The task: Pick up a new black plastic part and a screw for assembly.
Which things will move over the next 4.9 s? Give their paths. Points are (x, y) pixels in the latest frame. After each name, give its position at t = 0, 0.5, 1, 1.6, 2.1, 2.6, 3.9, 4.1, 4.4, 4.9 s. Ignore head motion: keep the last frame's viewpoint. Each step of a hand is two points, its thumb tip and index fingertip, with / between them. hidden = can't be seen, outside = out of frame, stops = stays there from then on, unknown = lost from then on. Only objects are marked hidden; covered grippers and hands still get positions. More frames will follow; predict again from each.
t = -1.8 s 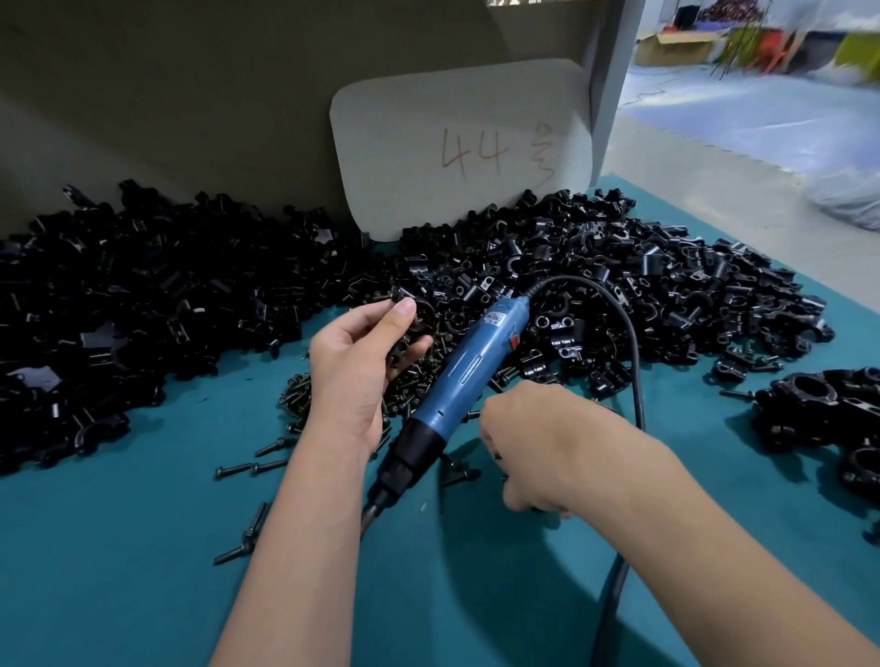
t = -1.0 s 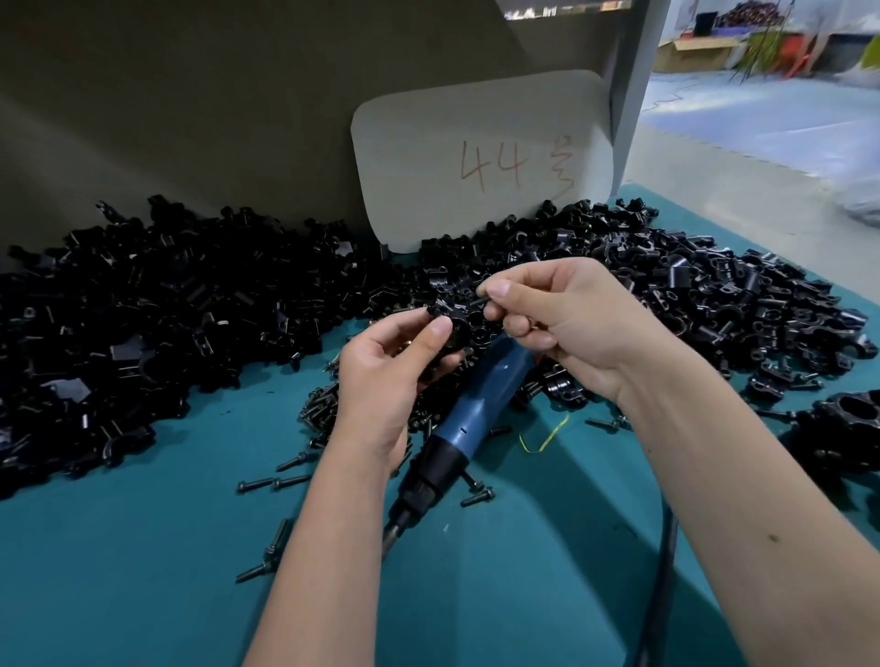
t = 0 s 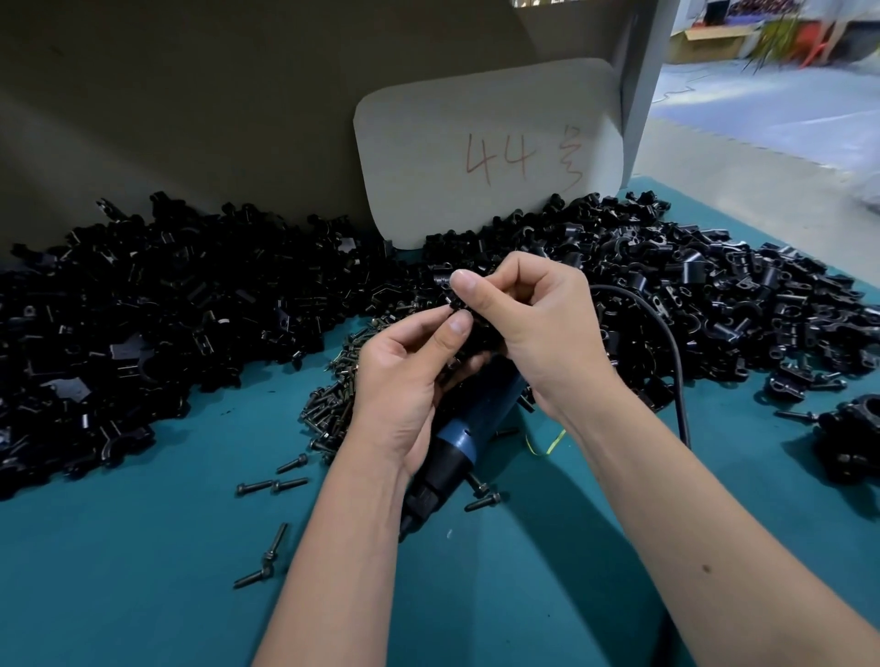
black plastic clamp: (472, 327) (466, 316) (449, 305) (447, 309) (445, 304) (442, 309) (448, 314) (453, 314) (452, 318) (458, 323)
dark metal screw: (458, 296) (458, 292) hidden hidden (435, 288) (453, 299) hidden hidden hidden hidden
left hand: (463, 322)/(468, 309) (465, 325)/(454, 300) (464, 321)/(439, 291) (465, 324)/(448, 292) (448, 316)/(439, 298) (438, 317)/(435, 295) (454, 328)/(445, 306) (462, 327)/(457, 301) (462, 329)/(455, 303) (464, 337)/(464, 314)
right hand: (450, 278)/(481, 310) (470, 283)/(456, 284) (456, 278)/(463, 302) (462, 282)/(474, 311) (463, 285)/(450, 286) (458, 311)/(456, 322) (461, 316)/(469, 329) (460, 297)/(496, 335) (461, 304)/(491, 334) (464, 309)/(493, 339)

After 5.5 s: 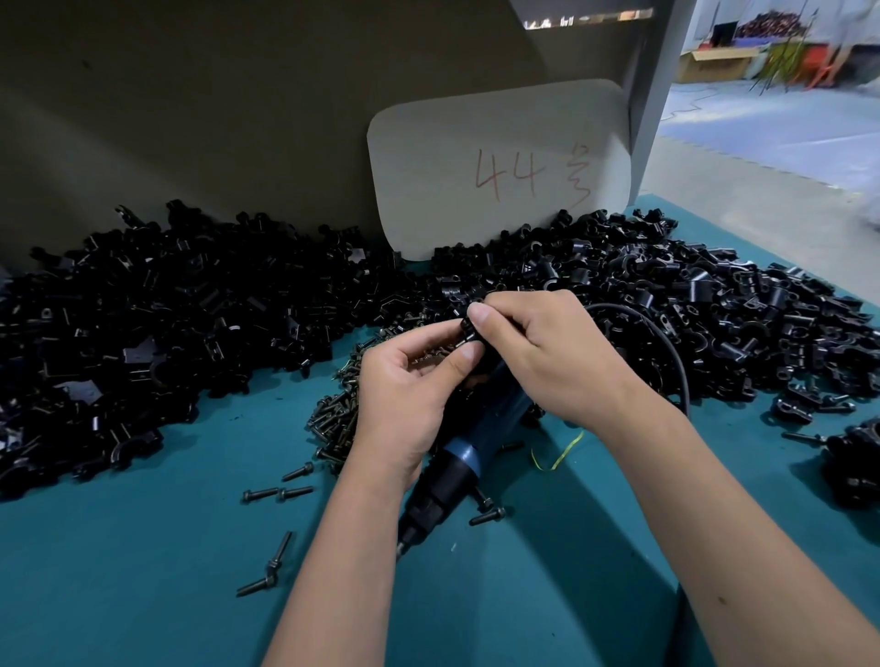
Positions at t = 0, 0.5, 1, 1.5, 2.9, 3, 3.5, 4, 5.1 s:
right hand: (475, 307)/(513, 350) (478, 324)/(489, 336) (473, 307)/(534, 358) (471, 306)/(513, 350) (467, 302)/(509, 358) (473, 317)/(505, 356) (465, 288)/(483, 360) (462, 308)/(483, 348) (468, 319)/(503, 357)

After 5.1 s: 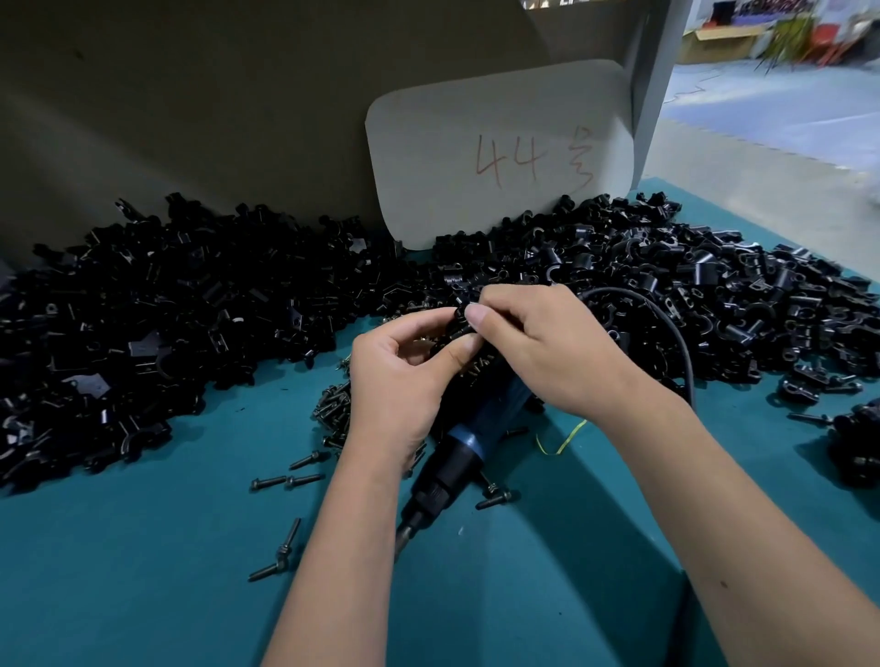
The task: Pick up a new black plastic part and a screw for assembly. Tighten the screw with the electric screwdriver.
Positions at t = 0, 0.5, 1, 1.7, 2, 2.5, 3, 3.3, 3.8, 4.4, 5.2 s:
black plastic clamp: (461, 325) (436, 324) (458, 324) (456, 323) (457, 322) (456, 317) (454, 315) (454, 317) (457, 319) (459, 329) (411, 350)
dark metal screw: hidden hidden (496, 278) (469, 297) (467, 298) (471, 296) (473, 291) hidden hidden hidden hidden
left hand: (482, 336)/(468, 308) (454, 326)/(441, 308) (469, 336)/(445, 309) (472, 337)/(455, 311) (470, 336)/(454, 308) (466, 326)/(458, 296) (466, 324)/(461, 302) (465, 328)/(451, 305) (470, 331)/(449, 302) (459, 297)/(459, 298) (408, 311)/(412, 354)
right hand: (471, 305)/(506, 343) (553, 320)/(503, 310) (492, 281)/(500, 272) (468, 303)/(478, 299) (470, 290)/(466, 301) (466, 287)/(471, 293) (481, 271)/(455, 280) (458, 280)/(467, 292) (463, 287)/(477, 295) (456, 288)/(467, 300) (464, 362)/(513, 304)

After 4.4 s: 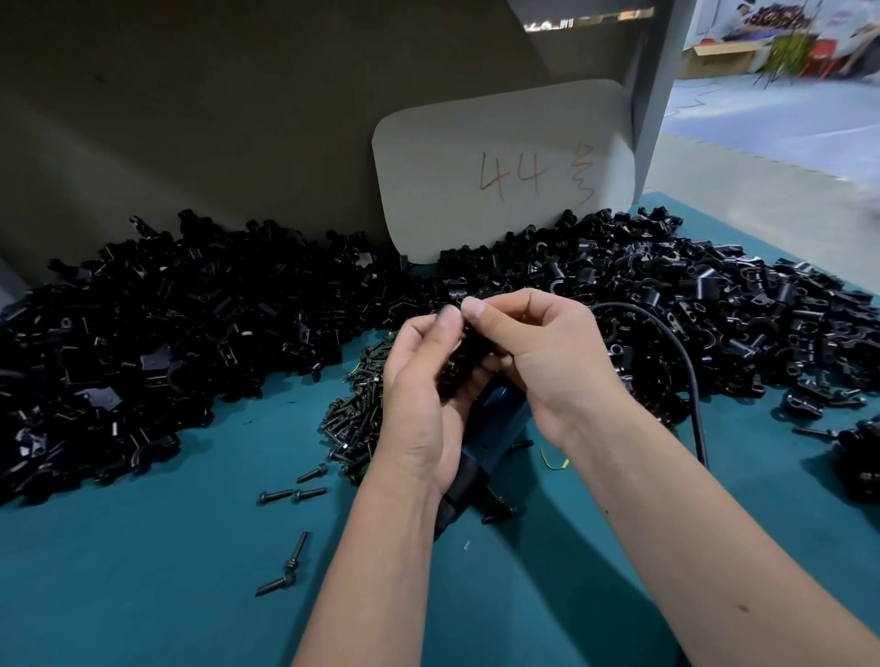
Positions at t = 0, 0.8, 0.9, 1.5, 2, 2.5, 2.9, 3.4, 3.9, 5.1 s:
blue electric screwdriver: (488, 435) (487, 428) (490, 421) (657, 255) (687, 266) (686, 261) (685, 262) (680, 269) (687, 269) (705, 265)
black plastic clamp: (465, 344) (417, 364) (419, 364) (414, 360) (443, 364) (457, 371) (463, 380) (464, 382) (464, 382) (483, 398)
dark metal screw: hidden hidden hidden hidden (485, 366) (493, 376) (498, 394) (501, 395) stops
left hand: (465, 314)/(464, 314) (414, 326)/(418, 369) (416, 326)/(416, 362) (428, 341)/(412, 363) (469, 352)/(445, 384) (482, 359)/(456, 391) (492, 378)/(465, 408) (494, 381)/(468, 401) (496, 376)/(468, 400) (504, 370)/(496, 402)
right hand: (461, 304)/(472, 316) (470, 376)/(517, 319) (472, 372)/(531, 304) (685, 174)/(645, 197) (682, 169)/(684, 211) (683, 168)/(700, 202) (664, 192)/(687, 221) (663, 211)/(684, 242) (672, 201)/(685, 240) (705, 189)/(714, 234)

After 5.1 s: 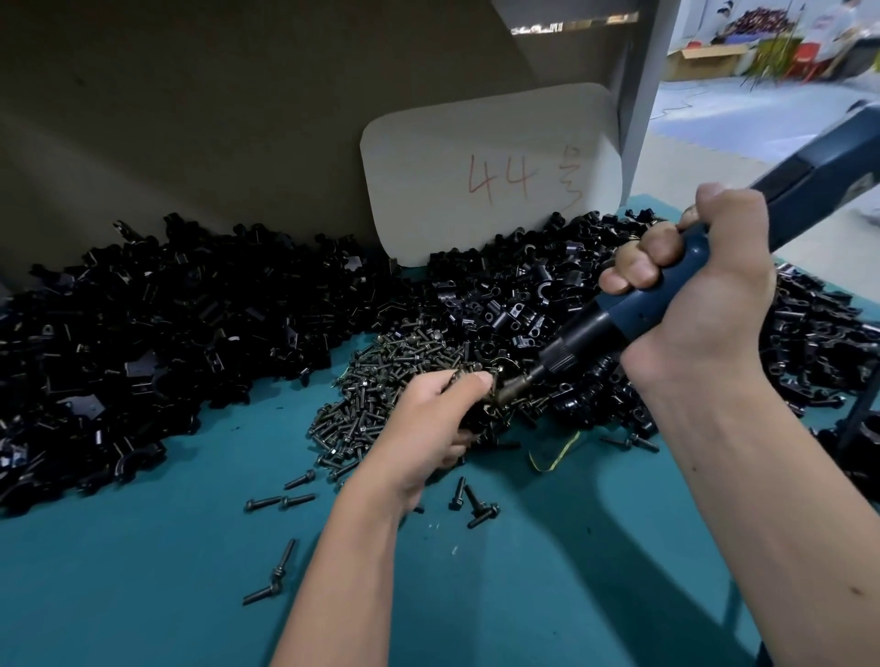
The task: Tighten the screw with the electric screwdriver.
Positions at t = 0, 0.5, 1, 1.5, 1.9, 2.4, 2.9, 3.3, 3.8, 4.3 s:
blue electric screwdriver: (683, 270) (704, 256) (718, 254) (690, 264) (675, 279) (669, 282) (659, 279) (654, 284) (680, 273) hidden
black plastic clamp: (470, 402) (485, 397) (480, 391) (486, 394) (485, 396) (485, 398) (492, 403) (487, 401) (496, 395) hidden
left hand: (491, 374)/(483, 406) (548, 421)/(494, 403) (503, 408)/(479, 394) (501, 411)/(471, 403) (498, 407)/(472, 396) (495, 409)/(470, 381) (506, 413)/(470, 377) (489, 413)/(464, 377) (502, 405)/(473, 371) unknown
right hand: (685, 194)/(694, 238) (740, 130)/(711, 203) (774, 131)/(735, 198) (715, 156)/(695, 204) (686, 198)/(693, 239) (679, 203)/(684, 247) (666, 203)/(677, 238) (663, 212)/(677, 251) (688, 199)/(706, 233) unknown

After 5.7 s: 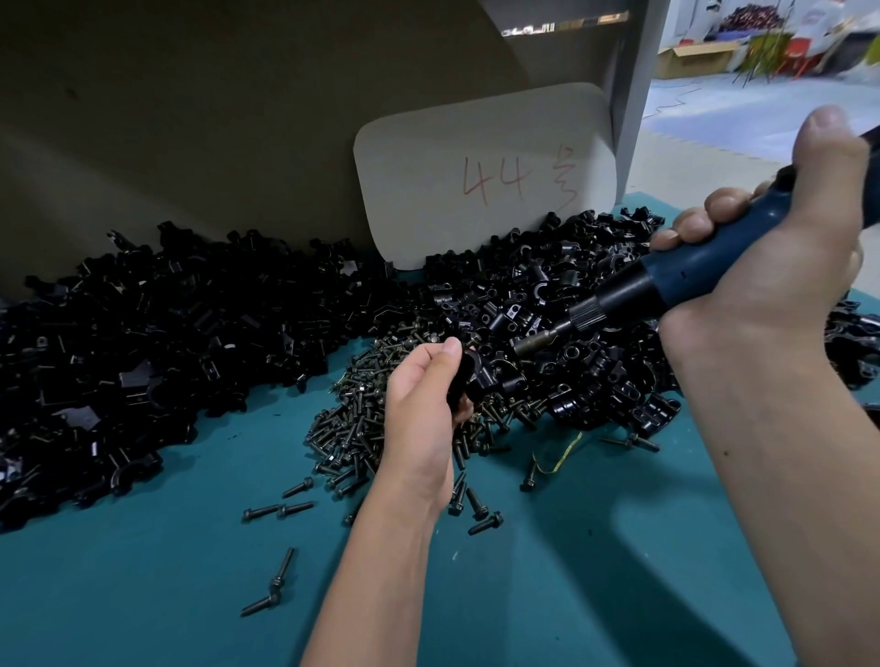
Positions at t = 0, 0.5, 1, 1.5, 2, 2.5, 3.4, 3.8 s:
blue electric screwdriver: hidden hidden (650, 266) (625, 279) (595, 284) (565, 285) (635, 281) hidden
black plastic clamp: hidden hidden (442, 368) (455, 367) (468, 373) (468, 376) (458, 375) hidden

